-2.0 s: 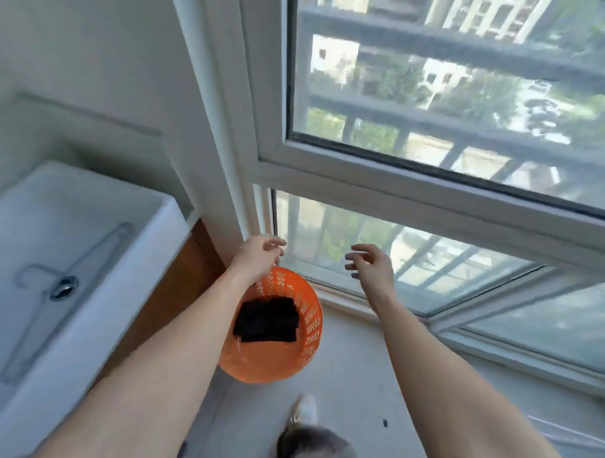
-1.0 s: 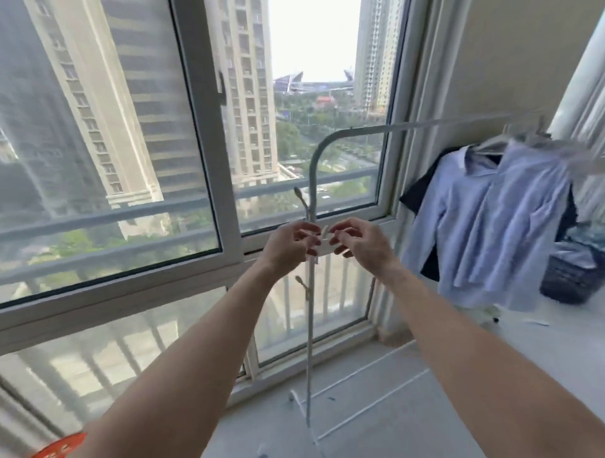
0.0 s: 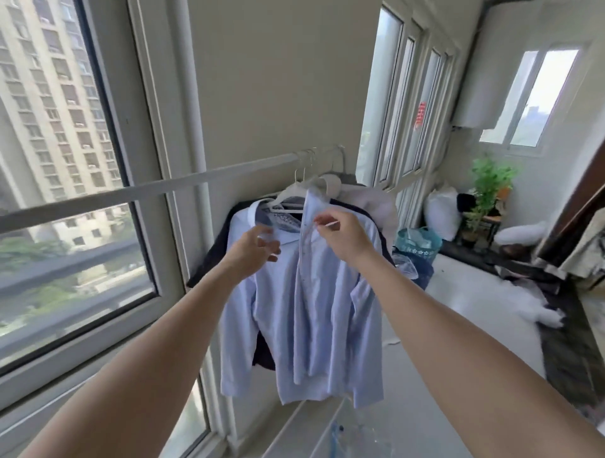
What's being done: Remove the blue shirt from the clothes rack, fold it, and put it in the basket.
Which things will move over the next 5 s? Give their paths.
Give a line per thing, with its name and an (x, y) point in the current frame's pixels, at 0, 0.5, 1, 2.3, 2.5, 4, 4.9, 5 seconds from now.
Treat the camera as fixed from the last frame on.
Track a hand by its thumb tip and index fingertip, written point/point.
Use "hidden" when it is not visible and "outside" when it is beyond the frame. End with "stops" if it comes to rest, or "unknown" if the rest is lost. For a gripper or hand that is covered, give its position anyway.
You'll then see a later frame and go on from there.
light blue button-up shirt: (304, 302) (307, 292) (292, 285) hidden hidden hidden hidden hidden
white clothes hanger: (295, 194) (288, 195) (245, 197) hidden hidden hidden hidden hidden
left hand: (276, 243)/(274, 235) (260, 219)/(245, 203) (232, 223)/(219, 215) unknown
right hand: (319, 228)/(313, 226) (301, 196)/(295, 185) (269, 200)/(264, 197) unknown

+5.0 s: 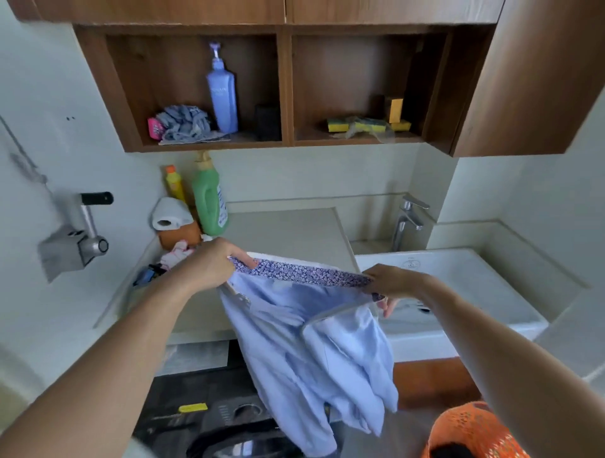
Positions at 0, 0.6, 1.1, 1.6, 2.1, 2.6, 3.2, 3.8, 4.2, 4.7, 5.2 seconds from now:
light blue button-up shirt: (312, 345) (293, 275) (292, 245) (274, 235) (275, 256) (276, 260) (285, 268) (292, 258) (290, 259) (267, 237) (254, 299)
left hand: (216, 263)/(255, 264) (240, 191)/(252, 171) (253, 183)/(257, 188) (245, 184)/(243, 171) (265, 243)/(258, 235) (243, 258)/(234, 255) (260, 209)/(246, 214) (248, 198)/(247, 197) (229, 153)/(223, 156) outside outside
right hand: (372, 289)/(367, 294) (328, 209)/(345, 207) (310, 190)/(306, 190) (285, 176)/(284, 163) (292, 229)/(295, 222) (288, 234)/(287, 238) (285, 223)/(290, 219) (314, 192)/(313, 194) (328, 145)/(323, 146) (401, 2)/(405, 7) (359, 61)/(352, 76)

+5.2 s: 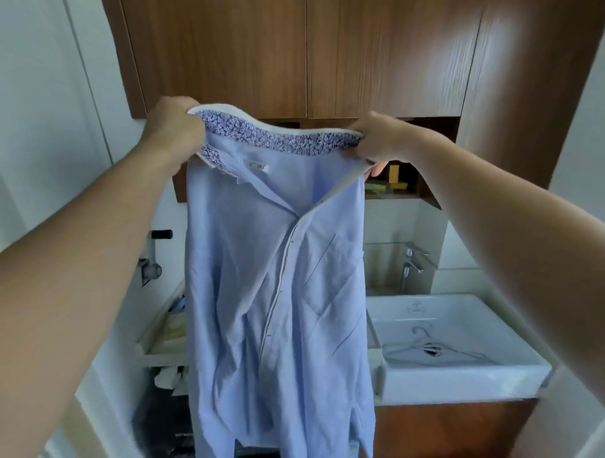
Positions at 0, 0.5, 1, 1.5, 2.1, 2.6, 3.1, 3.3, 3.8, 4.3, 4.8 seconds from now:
light blue button-up shirt: (279, 297) (277, 298) (295, 278) (289, 281) (295, 295) (299, 300) (301, 304) (299, 297) (295, 279) (299, 272) (300, 268)
left hand: (194, 128)/(210, 125) (250, 179)/(253, 181) (267, 212)/(267, 216) (262, 233)/(260, 239) (291, 269)/(281, 263) (314, 279)/(309, 271) (307, 284)/(299, 275) (324, 275)/(319, 276) (322, 227)/(325, 232) (335, 232)/(317, 221) (305, 216)/(305, 215)
right hand: (349, 151)/(345, 158) (331, 221)/(339, 213) (323, 218)/(317, 216) (316, 235)/(308, 236) (306, 258)/(309, 247) (323, 269)/(332, 271) (351, 291)/(353, 290) (347, 266)/(344, 267) (332, 238)/(330, 243) (323, 223)/(324, 223) (315, 236)/(316, 225)

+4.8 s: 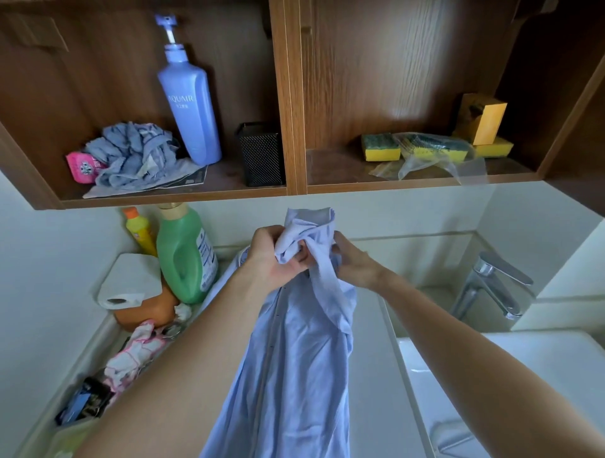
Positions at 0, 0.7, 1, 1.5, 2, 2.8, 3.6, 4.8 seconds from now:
light blue button-up shirt: (288, 354) (281, 355) (280, 354) (281, 355) (279, 359) (276, 368) (285, 384) (298, 354)
left hand: (296, 235)/(297, 234) (280, 266)/(281, 275) (247, 253)/(248, 246) (254, 279)/(252, 275) (231, 308)/(228, 312) (209, 336)/(192, 325) (145, 337)/(154, 336) (237, 295)/(243, 285)
right hand: (319, 270)/(320, 240) (335, 225)/(336, 234) (354, 284)/(367, 284) (364, 270)/(376, 269) (343, 276)/(336, 274) (299, 325)/(307, 312) (277, 342)/(285, 336) (342, 268)/(333, 270)

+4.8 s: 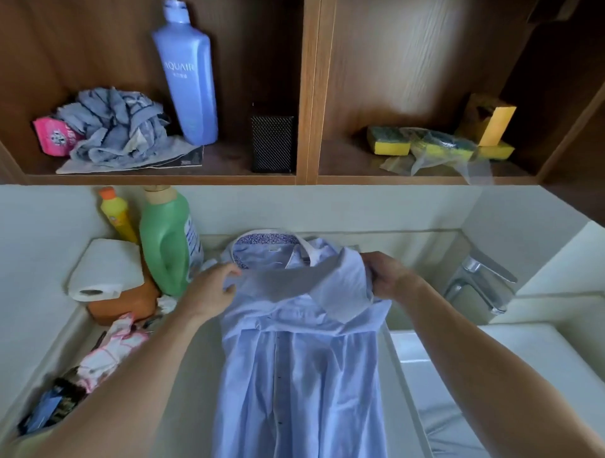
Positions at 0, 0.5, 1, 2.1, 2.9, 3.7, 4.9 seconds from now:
light blue button-up shirt: (298, 349) (298, 350) (297, 345) (288, 341) (284, 342) (278, 328) (292, 325)
left hand: (232, 288)/(238, 277) (224, 300)/(233, 299) (241, 303)/(249, 283) (225, 320)/(230, 313) (202, 327)/(232, 300) (238, 263)/(228, 244) (240, 275)/(239, 260)
right hand: (344, 262)/(335, 264) (358, 272)/(348, 272) (368, 299)/(364, 295) (377, 285)/(372, 283) (362, 292)/(368, 295) (299, 255)/(309, 247) (343, 258)/(346, 247)

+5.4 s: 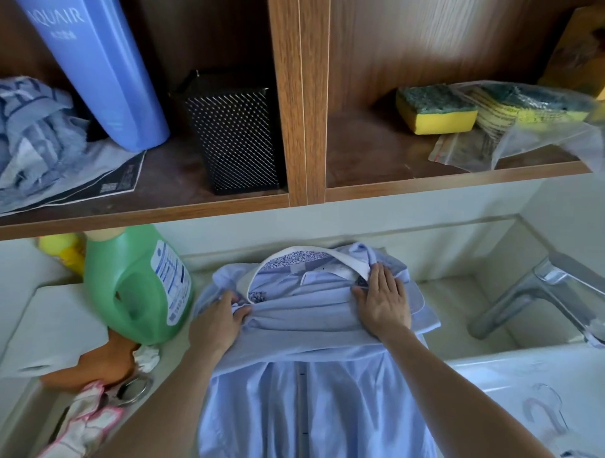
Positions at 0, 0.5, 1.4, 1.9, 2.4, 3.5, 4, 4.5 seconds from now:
light blue button-up shirt: (312, 359) (314, 360) outside outside outside outside outside outside
left hand: (249, 305)/(237, 304) (265, 317)/(254, 295) outside outside outside outside outside outside
right hand: (357, 284)/(376, 267) (346, 290)/(349, 266) outside/(343, 442) outside outside outside outside outside

